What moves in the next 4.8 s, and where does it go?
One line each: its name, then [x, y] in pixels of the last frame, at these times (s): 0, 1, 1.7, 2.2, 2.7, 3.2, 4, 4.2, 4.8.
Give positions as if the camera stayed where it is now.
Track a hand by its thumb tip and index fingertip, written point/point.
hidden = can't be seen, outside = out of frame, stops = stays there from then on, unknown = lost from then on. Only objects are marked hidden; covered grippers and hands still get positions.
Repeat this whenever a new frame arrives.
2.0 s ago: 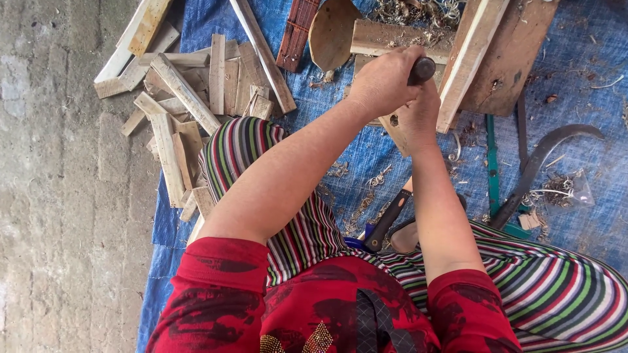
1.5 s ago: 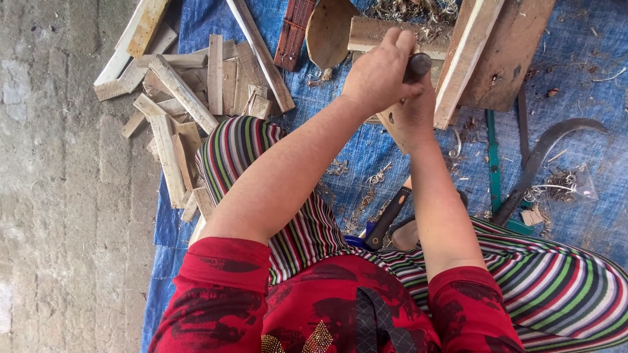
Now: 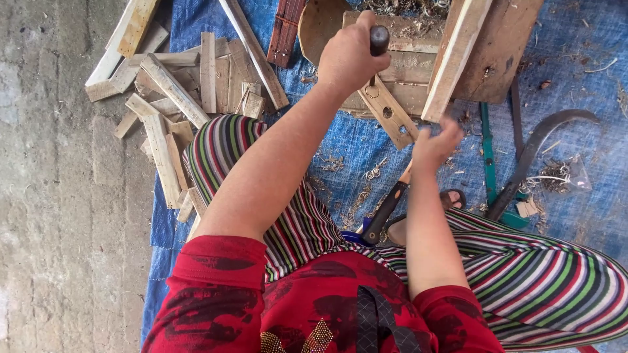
chisel with dark wooden handle: [377, 45] [383, 54] [386, 55] [396, 76] [384, 14] outside outside outside [423, 45]
claw hammer with black grip: [397, 190] [486, 124] [430, 117] [420, 132] [428, 134] [397, 185] [397, 196] stops
flat wooden slat with round holes: [383, 106] [383, 106] [383, 106] [383, 106] [383, 106] [383, 106] [369, 100] [487, 49] [503, 129]
left hand: [381, 57]/[373, 27] [387, 78]/[375, 48] [383, 75]/[384, 51] [401, 94]/[395, 73] [393, 20]/[373, 3] outside/[349, 1] outside outside [447, 83]/[444, 56]
right hand: [429, 132]/[443, 120] [465, 122]/[448, 107] [412, 117]/[415, 115] [407, 119]/[406, 127] [414, 129]/[425, 93] [383, 191]/[382, 183] [373, 112]/[373, 91] [421, 70]/[423, 43] [462, 92]/[463, 71]

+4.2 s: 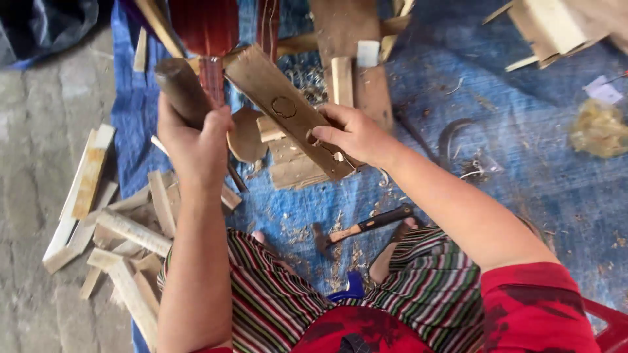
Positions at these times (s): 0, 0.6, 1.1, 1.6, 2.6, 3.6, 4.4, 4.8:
chisel with dark wooden handle: [190, 101] [311, 121] [325, 126] [328, 122] [293, 143] [299, 183] [290, 189] [300, 190]
flat wooden slat with round holes: [289, 114] [316, 166] [300, 172] [298, 166] [296, 212] [285, 202] stops
left hand: [226, 111]/[205, 92] [336, 138]/[327, 123] [343, 140]/[327, 129] [342, 136]/[328, 127] [315, 138]/[306, 137] [302, 192]/[296, 175] [299, 189]/[281, 185] [311, 196]/[295, 185]
right hand: [311, 135]/[308, 120] [344, 139]/[341, 128] [337, 136]/[339, 125] [338, 135]/[343, 130] [335, 210]/[329, 203] [356, 220]/[356, 216] [358, 225]/[357, 216] [363, 236]/[370, 227]

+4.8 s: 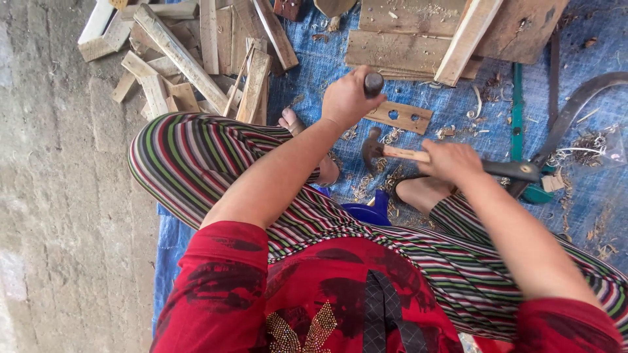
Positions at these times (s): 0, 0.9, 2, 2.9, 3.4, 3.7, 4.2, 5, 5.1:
chisel with dark wooden handle: [372, 85] [376, 101] [366, 88] [323, 68] [312, 75] [314, 74] [386, 63] [383, 68] [384, 70]
claw hammer with black grip: [446, 161] [462, 141] [436, 148] [440, 147] [440, 148] stops
left hand: [382, 99]/[369, 76] [384, 114]/[376, 96] [377, 99]/[367, 79] [317, 60]/[314, 55] [304, 63]/[306, 67] [312, 62]/[304, 63] [390, 76]/[384, 59] [386, 81]/[380, 65] [386, 82]/[381, 66]
right hand: [420, 166]/[431, 158] [442, 158]/[448, 149] [428, 149]/[439, 153] stops

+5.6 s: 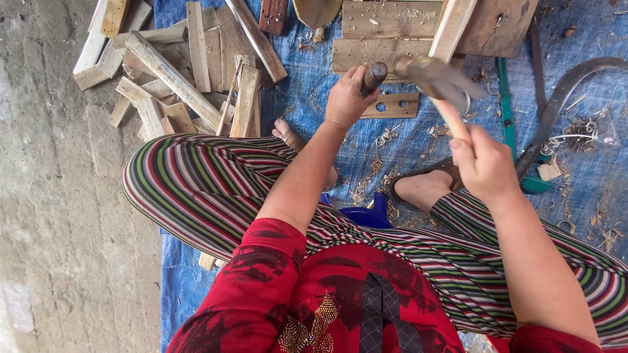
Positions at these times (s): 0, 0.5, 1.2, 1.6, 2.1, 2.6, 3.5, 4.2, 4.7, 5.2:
chisel with dark wooden handle: [373, 78] [376, 80] [373, 79] [362, 73] [312, 70] [358, 71] [370, 81] [371, 84] [369, 87] [366, 79]
claw hammer with black grip: [459, 132] [453, 122] [425, 137] [402, 141] [404, 141] [403, 141] [405, 142] [429, 133] [432, 133] [402, 137]
left hand: [376, 92]/[367, 75] [381, 99]/[369, 80] [374, 92]/[367, 76] [368, 86]/[361, 69] [315, 63]/[307, 63] [368, 79]/[354, 68] [376, 92]/[369, 74] [381, 99]/[367, 76] [381, 96]/[367, 80] [374, 92]/[366, 75]
right hand: [457, 143]/[455, 137] [446, 136]/[442, 135] [423, 141]/[428, 151] [401, 143]/[409, 149] [402, 143]/[410, 148] [402, 143]/[410, 149] [405, 145]/[406, 154] [423, 141]/[425, 145] [428, 140]/[425, 143] [399, 140]/[409, 149]

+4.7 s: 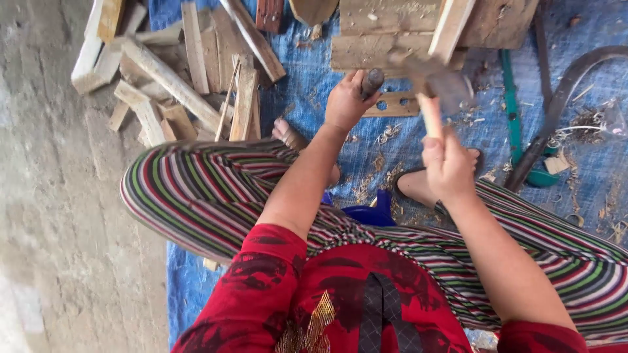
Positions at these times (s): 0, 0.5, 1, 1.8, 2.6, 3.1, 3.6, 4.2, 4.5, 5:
chisel with dark wooden handle: [370, 82] [366, 75] [316, 84] [363, 75] [379, 87] [377, 89] [376, 95] [378, 86] [383, 83] [361, 59]
claw hammer with black grip: [435, 129] [405, 133] [403, 135] [405, 134] [405, 133] [431, 127] [439, 139] [434, 131] [407, 140] [406, 140]
left hand: [382, 92]/[367, 75] [375, 88]/[365, 71] [317, 76]/[313, 76] [373, 93]/[365, 77] [383, 98]/[376, 83] [385, 104]/[373, 81] [384, 105]/[373, 87] [384, 104]/[373, 82] [383, 99]/[380, 77] [369, 73]/[363, 62]
right hand: [431, 137]/[428, 140] [402, 136]/[412, 145] [400, 134]/[410, 144] [402, 135]/[409, 144] [403, 133]/[410, 144] [426, 135]/[434, 142] [435, 147]/[433, 150] [425, 140]/[427, 148] [405, 143]/[412, 151] [404, 143]/[411, 150]

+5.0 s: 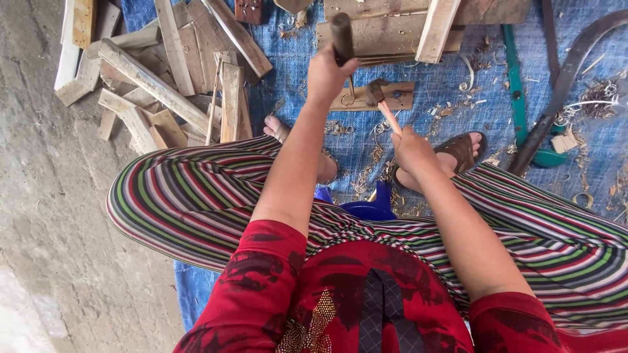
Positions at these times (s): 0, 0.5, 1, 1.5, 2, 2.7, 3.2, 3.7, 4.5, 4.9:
chisel with dark wooden handle: [344, 51] [303, 77] [342, 66] [350, 73] [352, 78] [356, 86] [362, 87] [365, 89] [365, 84] [385, 93]
claw hammer with black grip: [397, 130] [398, 130] [398, 129] [399, 129] [399, 130] [400, 127] [438, 131] [436, 163] [423, 127] [397, 133]
left hand: [354, 65]/[347, 54] [301, 67]/[297, 68] [350, 84]/[350, 70] [357, 91]/[359, 77] [361, 96]/[360, 82] [356, 101]/[363, 81] [361, 104]/[365, 88] [363, 107]/[366, 94] [363, 102]/[368, 80] [396, 100]/[393, 88]
right hand: [395, 133]/[403, 139] [396, 133]/[404, 140] [396, 132]/[404, 138] [396, 132]/[403, 138] [396, 131]/[404, 138] [399, 129]/[406, 133] [424, 138]/[426, 134] [423, 161]/[420, 139] [416, 135]/[416, 143] [395, 129]/[395, 140]

